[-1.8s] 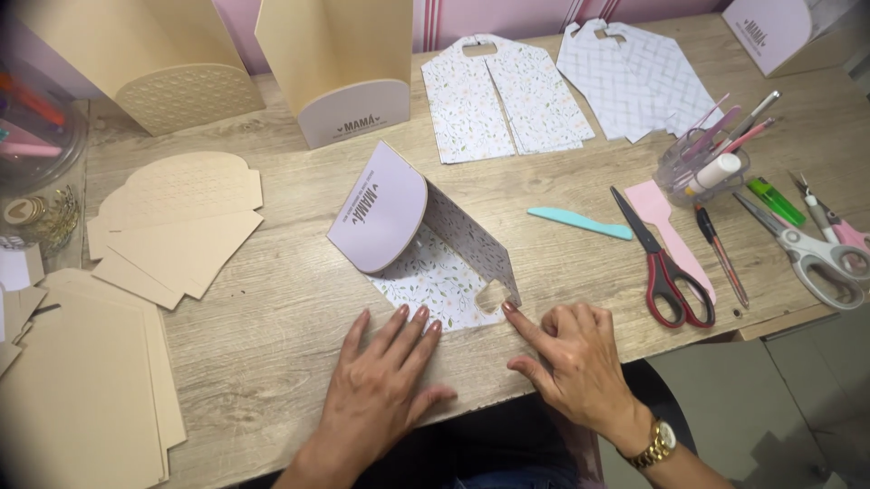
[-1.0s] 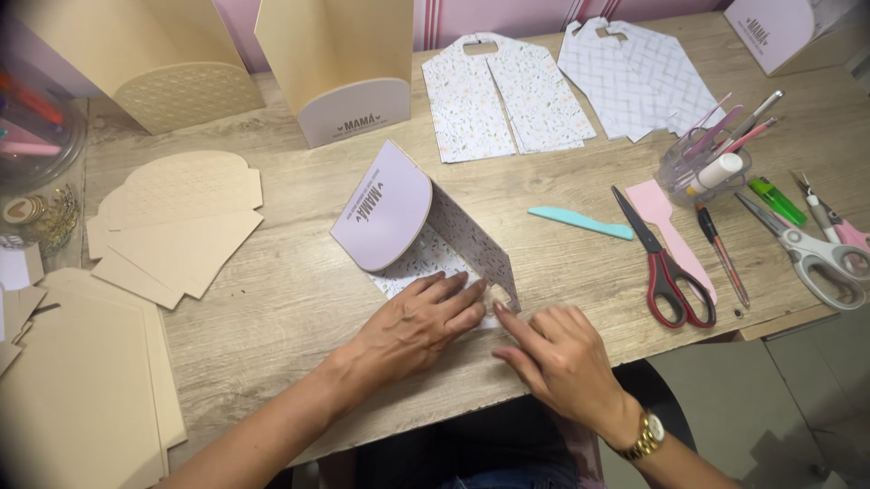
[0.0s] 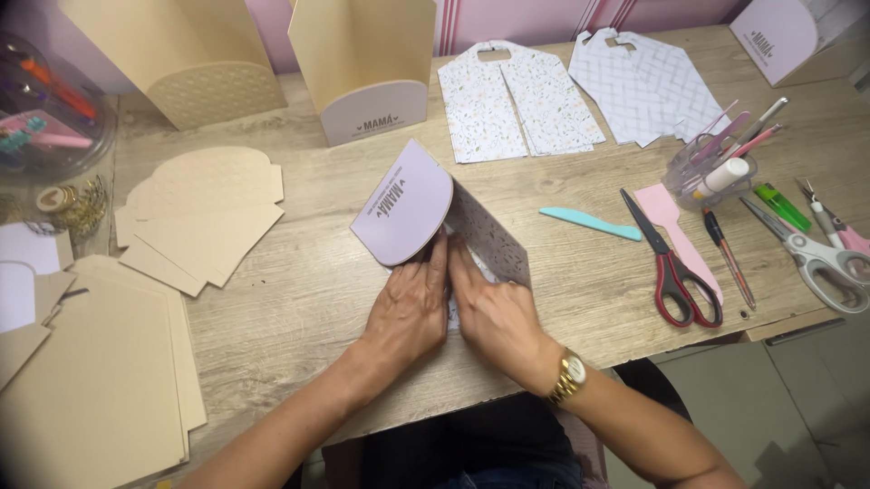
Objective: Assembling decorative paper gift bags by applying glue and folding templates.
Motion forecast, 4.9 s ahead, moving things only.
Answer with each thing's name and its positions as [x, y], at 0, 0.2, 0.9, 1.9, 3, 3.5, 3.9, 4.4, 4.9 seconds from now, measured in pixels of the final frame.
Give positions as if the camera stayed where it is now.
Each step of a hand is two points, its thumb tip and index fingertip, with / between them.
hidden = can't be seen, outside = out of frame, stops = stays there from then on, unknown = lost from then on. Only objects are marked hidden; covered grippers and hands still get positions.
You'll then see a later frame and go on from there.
floral-lined gift bag with lilac MAMÁ label: [443, 231] [443, 231] [443, 231] [443, 231] [443, 231] [443, 231] [443, 231] [454, 249] [453, 249]
left hand: [439, 293]/[442, 232] [444, 287]/[444, 233] [483, 469]/[496, 391] [437, 413]/[465, 337] unknown
right hand: [473, 300]/[452, 248] [510, 324]/[481, 273] [527, 350]/[489, 297] [528, 371]/[513, 340] unknown

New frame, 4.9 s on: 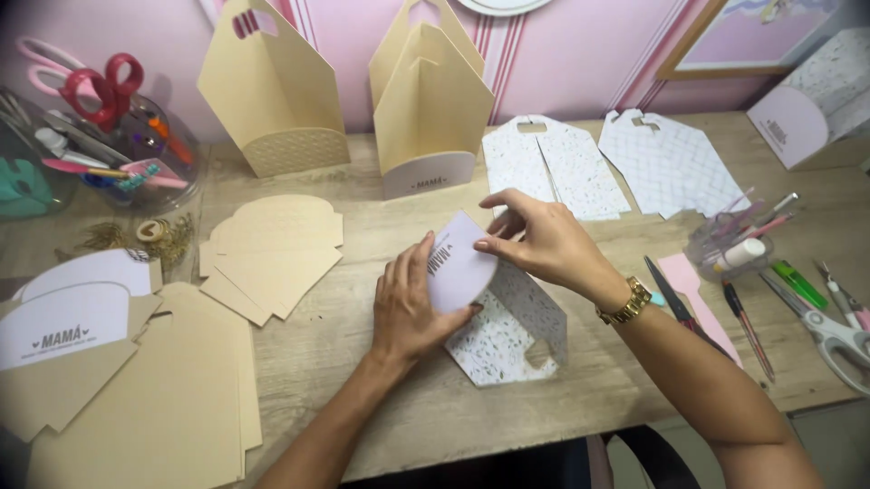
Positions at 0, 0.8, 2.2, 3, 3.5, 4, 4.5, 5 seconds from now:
floral-lined gift bag with lilac MAMÁ label: [489, 304] [475, 342] [480, 346] [476, 351] [473, 350] [465, 331] [459, 248] [464, 247]
left hand: [471, 315]/[428, 236] [466, 351]/[451, 256] [469, 358]/[452, 259] [463, 368]/[438, 260] [466, 366]/[446, 262] [447, 331]/[419, 244] [428, 257]/[423, 253] [426, 244]/[407, 177]
right hand: [482, 245]/[483, 207] [511, 287]/[496, 249] [528, 281]/[511, 250] [570, 285]/[507, 275] [545, 292]/[544, 305] [550, 269]/[535, 279] [498, 306]/[487, 262] [528, 196]/[524, 184]

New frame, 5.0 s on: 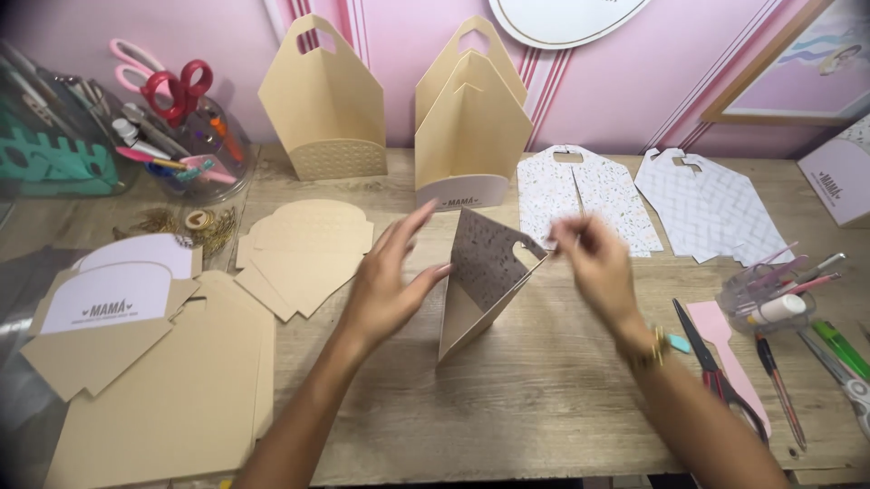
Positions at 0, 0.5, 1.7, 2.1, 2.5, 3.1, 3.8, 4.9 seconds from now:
floral-lined gift bag with lilac MAMÁ label: [483, 278] [386, 219] [169, 172] [306, 102] [328, 102] [331, 114] stops
tan gift bag with embossed front: [324, 105] [324, 105] [352, 67] [602, 98] [597, 102] [611, 132] [470, 153] [470, 153]
plain tan gift bag with lilac MAMÁ label: [470, 133] [470, 133] [470, 133] [470, 133] [470, 133] [445, 164] [428, 286] [474, 343]
left hand: [445, 273]/[434, 206] [325, 219]/[321, 208] [163, 189]/[120, 182] [281, 114]/[263, 112] [311, 107]/[275, 96] [393, 171]/[373, 196] [386, 314]/[364, 292] [523, 329]/[529, 333]
right hand: [552, 235]/[549, 222] [560, 146]/[519, 167] [447, 35]/[444, 37] [672, 79]/[683, 75] [654, 88]/[668, 82] [665, 99]/[681, 88] [528, 139]/[545, 109] [604, 237]/[638, 213]

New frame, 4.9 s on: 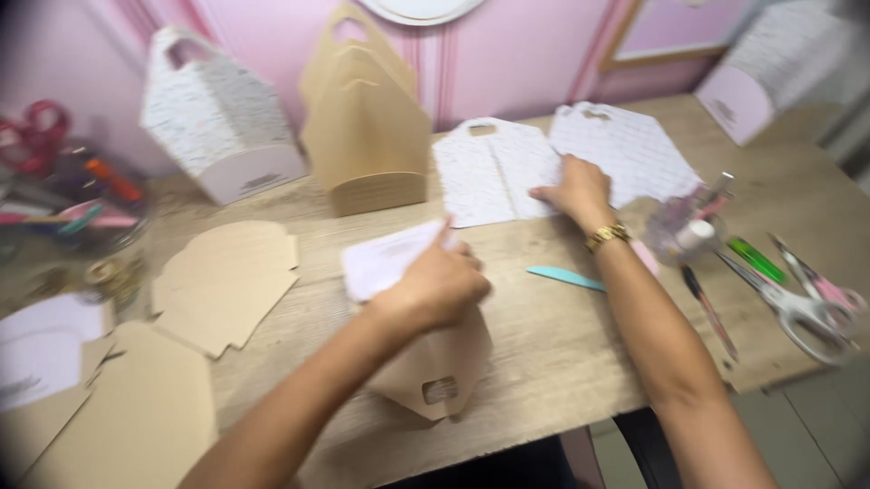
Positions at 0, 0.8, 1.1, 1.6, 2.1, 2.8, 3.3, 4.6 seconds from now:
plain tan gift bag with lilac MAMÁ label: [421, 323] [414, 329] [414, 329] [426, 326] [410, 293] [406, 328] [440, 328] [430, 331]
floral paper liner with white back: [527, 166] [534, 172] [534, 172] [496, 228] [403, 376] [294, 357] [340, 373] [352, 390]
left hand: [465, 300]/[472, 303] [383, 349]/[402, 324] [372, 317]/[393, 311] [375, 329]/[388, 310] [374, 387]/[374, 357] [293, 400]/[256, 366] [336, 412]/[305, 376] [332, 402]/[388, 330]
right hand: [535, 195]/[562, 165] [561, 177]/[572, 165] [564, 177]/[572, 168] [573, 192]/[575, 181] [480, 296]/[469, 252] [435, 345]/[433, 257] [440, 304]/[411, 281] [695, 238]/[715, 245]

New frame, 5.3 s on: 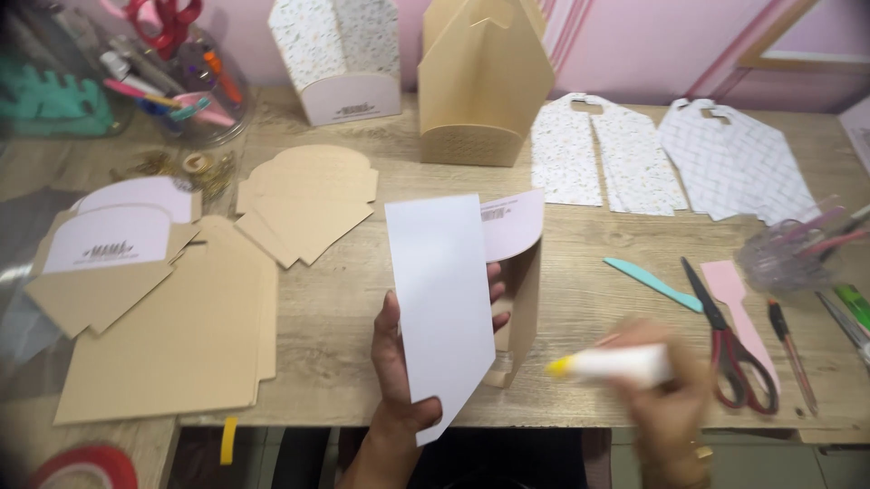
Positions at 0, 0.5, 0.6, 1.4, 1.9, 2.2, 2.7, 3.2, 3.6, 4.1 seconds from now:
floral paper liner with white back: [442, 306] [408, 283] [405, 284] [397, 280] [402, 284] [406, 285] [413, 288] [429, 302] [434, 303] [439, 312]
white glue bottle with yellow tip: [614, 364] [479, 430] [476, 430] [488, 420] [504, 398] [519, 370] [537, 331] [535, 292] [538, 257] [538, 209]
left hand: [393, 294]/[473, 257] [366, 284]/[425, 234] [365, 286]/[423, 235] [359, 293]/[414, 231] [357, 299]/[422, 234] [355, 307]/[428, 234] [362, 309]/[431, 233] [422, 368]/[419, 283] [420, 375]/[415, 291] [424, 377]/[442, 274]
right hand: [610, 373]/[612, 357] [477, 444]/[489, 410] [474, 445]/[486, 411] [487, 431]/[499, 401] [500, 410]/[513, 383] [512, 379]/[526, 358] [529, 334]/[534, 319] [522, 296]/[528, 277] [524, 264]/[531, 243] [522, 215]/[530, 200]

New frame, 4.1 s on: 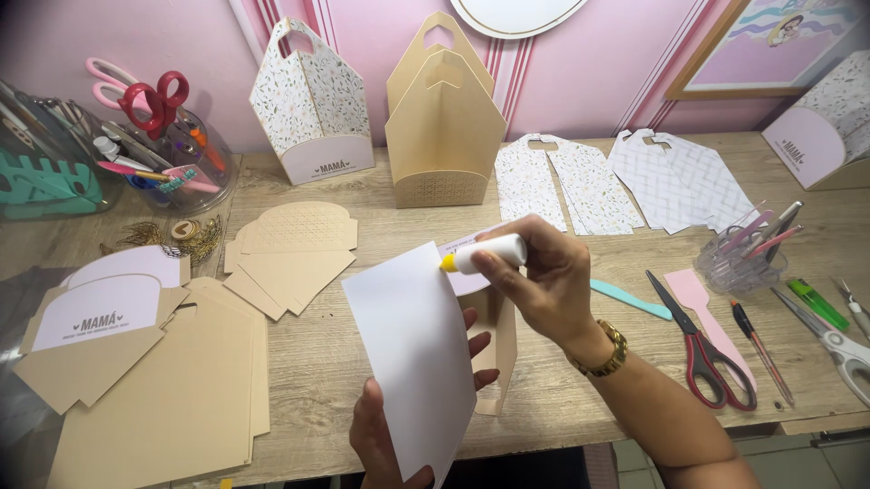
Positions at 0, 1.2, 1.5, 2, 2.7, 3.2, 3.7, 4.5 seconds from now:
floral paper liner with white back: [413, 356] [433, 372] [433, 372] [426, 345] [398, 339] [376, 337] [365, 333] [374, 330]
white glue bottle with yellow tip: [487, 254] [417, 266] [425, 294] [439, 373] [457, 444] [484, 448] outside [764, 256]
left hand: [405, 419]/[413, 321] [395, 377]/[457, 322] [394, 375]/[456, 331] [388, 369]/[446, 345] [356, 365]/[409, 297] [332, 363]/[388, 289] [328, 367]/[370, 285] [381, 346]/[434, 276]
right hand: [481, 259]/[487, 245] [399, 281]/[409, 264] [407, 309]/[415, 287] [425, 393]/[429, 362] [445, 464]/[449, 427] [474, 460]/[480, 429] outside/[563, 471] [736, 261]/[776, 251]

